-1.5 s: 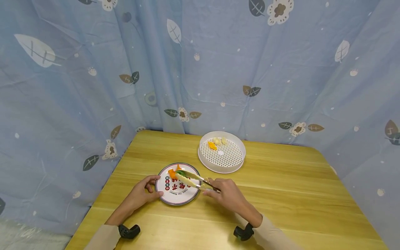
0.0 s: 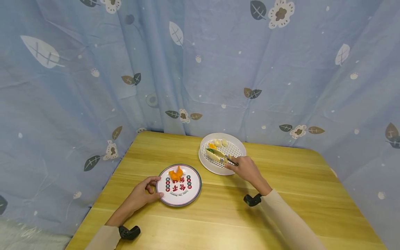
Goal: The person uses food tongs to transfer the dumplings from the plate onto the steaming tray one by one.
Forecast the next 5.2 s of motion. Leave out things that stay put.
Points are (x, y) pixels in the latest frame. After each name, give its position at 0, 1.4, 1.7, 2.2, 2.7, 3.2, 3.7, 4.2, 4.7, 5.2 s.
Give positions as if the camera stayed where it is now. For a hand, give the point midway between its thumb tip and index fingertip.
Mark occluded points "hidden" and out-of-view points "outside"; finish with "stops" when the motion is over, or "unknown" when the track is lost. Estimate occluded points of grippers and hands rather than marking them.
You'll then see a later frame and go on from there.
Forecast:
food tongs with cream tips: (221, 158) (219, 157) (213, 163) (202, 174) (200, 178) (200, 179) (202, 178) (198, 178) stops
right hand: (225, 162) (223, 162) (217, 169) (208, 182) (206, 184) (206, 186) (208, 183) (204, 183) stops

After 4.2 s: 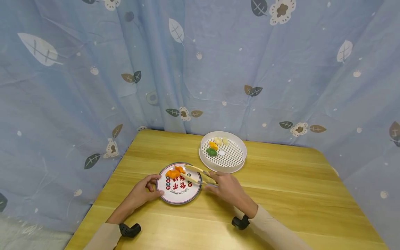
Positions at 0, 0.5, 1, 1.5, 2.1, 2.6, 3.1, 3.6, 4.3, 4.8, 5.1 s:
food tongs with cream tips: (198, 176) (195, 176) (197, 175) (206, 171) (223, 162) (234, 158) (235, 157) (234, 156) (232, 154) (217, 160) (209, 168)
orange dumpling: (179, 169) (180, 169) (182, 168) (190, 162) (207, 152) (220, 147) (223, 148) (224, 149) stops
right hand: (204, 181) (200, 180) (202, 180) (210, 176) (227, 168) (238, 164) (239, 162) (238, 165) (236, 162) (223, 166) (215, 172)

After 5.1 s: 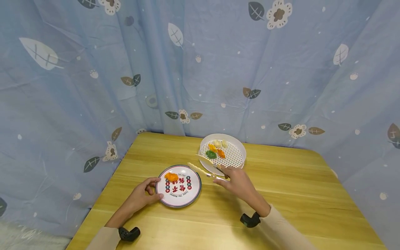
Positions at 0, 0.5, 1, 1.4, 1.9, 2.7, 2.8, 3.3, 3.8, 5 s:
food tongs with cream tips: (209, 170) (198, 180) (191, 183) (189, 183) (190, 183) (204, 173) (208, 171) (225, 162) (237, 159) (238, 157)
orange dumpling: (171, 178) (171, 178) (171, 178) (171, 176) (172, 176) (187, 164) (192, 161) (211, 151) (226, 148) (230, 150)
right hand: (214, 174) (203, 185) (197, 187) (195, 187) (195, 187) (210, 180) (214, 177) (231, 168) (243, 165) (245, 168)

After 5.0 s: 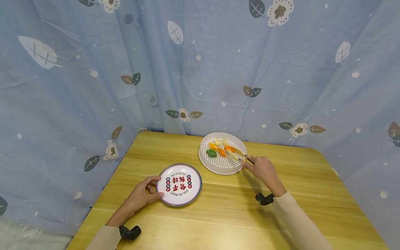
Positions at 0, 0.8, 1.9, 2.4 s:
food tongs with cream tips: (239, 156) (239, 155) (218, 173) (210, 186)
right hand: (246, 166) (245, 164) (226, 181) (218, 194)

